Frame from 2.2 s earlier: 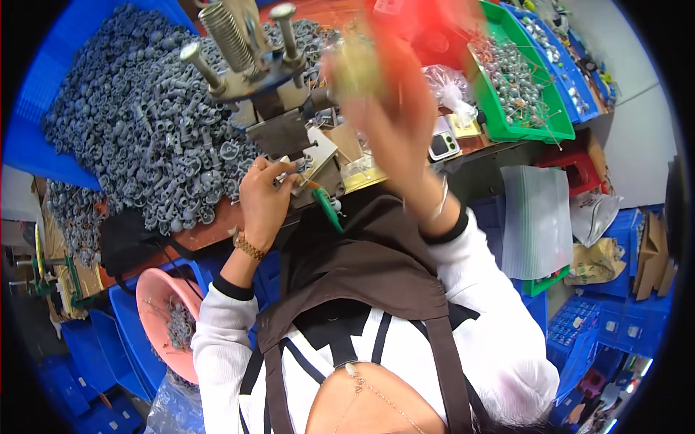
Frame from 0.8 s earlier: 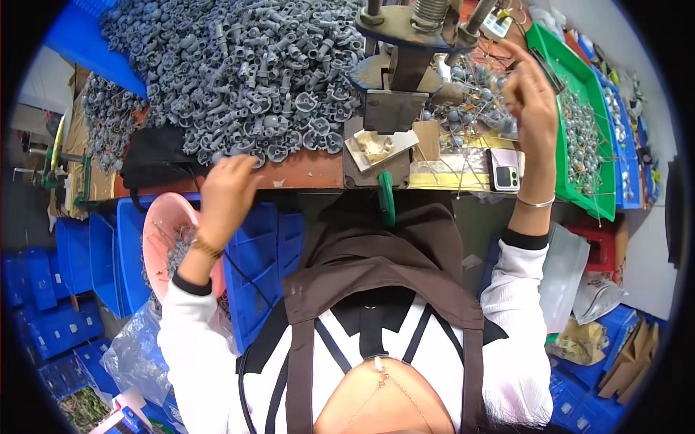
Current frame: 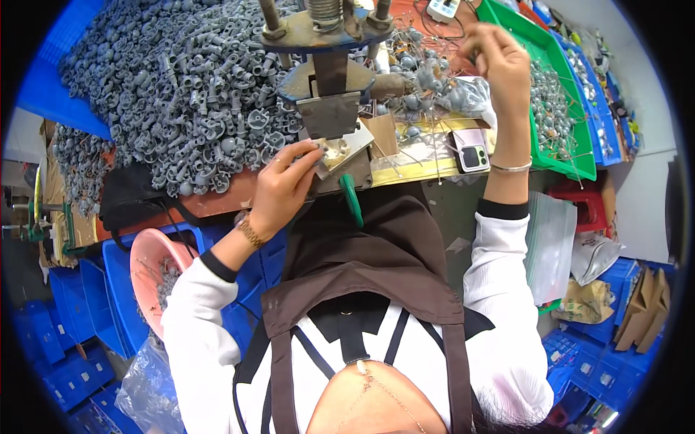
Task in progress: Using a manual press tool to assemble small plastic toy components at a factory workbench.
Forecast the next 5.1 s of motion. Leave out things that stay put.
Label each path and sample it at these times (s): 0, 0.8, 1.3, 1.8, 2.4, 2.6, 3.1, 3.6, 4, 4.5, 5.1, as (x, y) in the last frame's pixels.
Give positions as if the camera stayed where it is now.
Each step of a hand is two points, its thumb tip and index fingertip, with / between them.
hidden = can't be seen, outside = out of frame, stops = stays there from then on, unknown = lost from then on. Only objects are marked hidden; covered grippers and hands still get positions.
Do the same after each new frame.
press lever with red ball knob: hidden hidden hidden hidden (383, 61) (383, 61) (383, 61) (383, 61) (383, 61) (423, 215) (379, 60)
gray plastic dome shell: (323, 145) (334, 148) (334, 148) (334, 148) (334, 148) (334, 148) (334, 148) (334, 148) (335, 148) (333, 152) (133, 238)
cord with gray ball: (434, 74) (429, 125) (420, 179) (330, 198) (334, 185) (333, 195) (368, 200) (367, 194) (366, 190) (363, 190) (187, 234)
gray plastic tube piece: hidden hidden hidden hidden (309, 168) (320, 183) (356, 170) (322, 156) (322, 153) (317, 157) (128, 254)
left hand: (313, 168)/(320, 151) (237, 162)/(233, 143) (241, 179)/(243, 165) (233, 175)/(237, 161) (302, 175)/(303, 158) (308, 184)/(310, 167) (279, 169)/(287, 160) (323, 168)/(318, 157) (324, 161)/(323, 148) (319, 161)/(313, 153) (119, 269)/(129, 278)
right hand: (482, 30)/(467, 28) (517, 41)/(504, 26) (482, 165)/(475, 191) (351, 214)/(351, 227) (345, 194)/(357, 199) (341, 202)/(351, 205) (356, 164)/(356, 166) (342, 159)/(348, 159) (387, 101)/(387, 100) (376, 209)/(402, 189) (441, 2)/(434, 2)

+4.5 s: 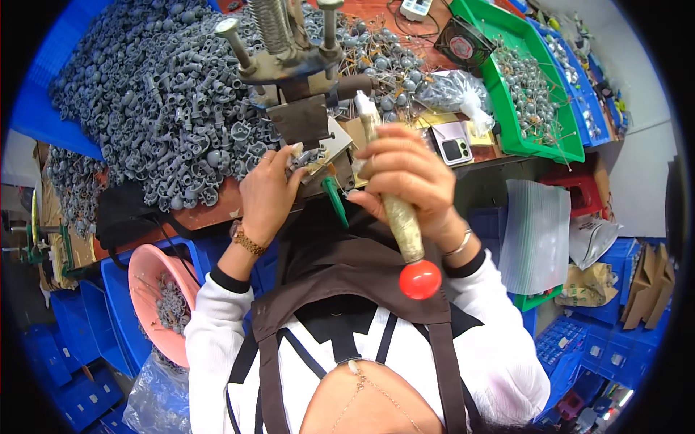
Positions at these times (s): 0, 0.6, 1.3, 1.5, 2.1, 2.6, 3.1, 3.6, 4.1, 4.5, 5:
press lever with red ball knob: (397, 206) (336, 61) stops
gray plastic dome shell: (313, 156) (128, 253) hidden hidden hidden hidden hidden hidden hidden hidden hidden
cord with gray ball: (345, 191) (180, 247) hidden hidden hidden hidden hidden hidden hidden hidden hidden
gray plastic tube piece: (298, 163) (125, 269) hidden hidden hidden hidden hidden hidden hidden hidden hidden
gray plastic dome shell: hidden hidden hidden hidden (257, 129) (238, 117) (313, 149) stops
cord with gray ball: hidden (393, 102) (384, 101) (397, 116) (445, 179) (412, 201) (408, 185) (323, 204) (321, 201) (324, 206) (331, 216)
gray plastic tube piece: hidden hidden hidden hidden hidden hidden hidden hidden (274, 156) (271, 169) (288, 177)
left hand: (300, 166)/(294, 159) (117, 284)/(127, 292) (227, 179)/(218, 164) (232, 165)/(225, 152) (260, 133)/(258, 124) (227, 120)/(235, 113) (315, 163)/(316, 153) (237, 145)/(229, 134) (272, 168)/(269, 152) (281, 173)/(270, 150) (290, 181)/(290, 152)
right hand: (352, 205)/(374, 183) outside (360, 2)/(371, 11) outside (431, 102)/(418, 106) (430, 160)/(428, 160) (380, 182)/(369, 187) (332, 197)/(318, 202) (314, 180)/(318, 181) (318, 186)/(325, 189) (313, 186)/(313, 187)

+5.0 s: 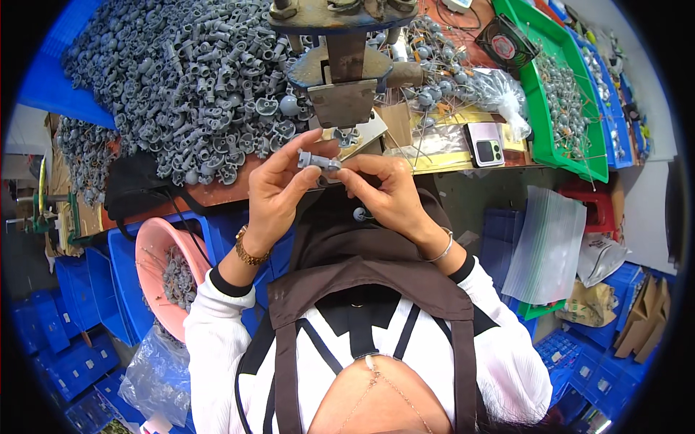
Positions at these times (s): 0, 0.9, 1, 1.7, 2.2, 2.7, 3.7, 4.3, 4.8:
press lever with red ball knob: (397, 46) (397, 46) (397, 46) (401, 37) (488, 83) (398, 46) stops
gray plastic dome shell: (346, 137) (346, 137) (346, 137) (351, 135) (342, 142) (122, 232) hidden hidden hidden
cord with gray ball: (359, 208) (350, 188) (352, 192) (353, 183) (353, 183) (177, 228) hidden hidden hidden
gray plastic tube piece: (318, 162) (340, 157) (341, 158) (334, 137) (326, 149) (119, 247) hidden hidden hidden
cord with gray ball: hidden hidden hidden hidden hidden (441, 31) (416, 167) (359, 210) (323, 188)
left hand: (320, 167)/(322, 136) (308, 162)/(311, 138) (333, 170)/(332, 154) (335, 147)/(338, 138) (326, 162)/(314, 163) (119, 255)/(130, 260) (280, 146)/(280, 120) (349, 150)/(349, 135) (255, 118)/(256, 102)
right hand: (344, 174)/(343, 175) (346, 153)/(343, 152) (342, 158)/(339, 153) (411, 32)/(400, 24) (440, 84)/(460, 54) (470, 7)/(464, 17) (480, 104)/(448, 93) (404, 234)/(388, 233) (337, 201)/(326, 211)

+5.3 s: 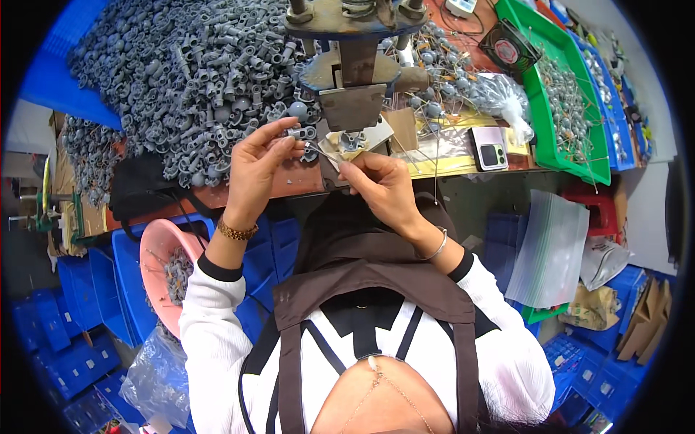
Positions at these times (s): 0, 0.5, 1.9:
cord with gray ball: (332, 162) (335, 181) (356, 190)
gray plastic tube piece: (298, 144) (322, 162) (338, 146)
left hand: (292, 138)/(295, 120) (313, 165)/(319, 151) (338, 154)/(335, 144)
right hand: (345, 167)/(346, 179) (336, 169)/(336, 180) (366, 151)/(372, 147)

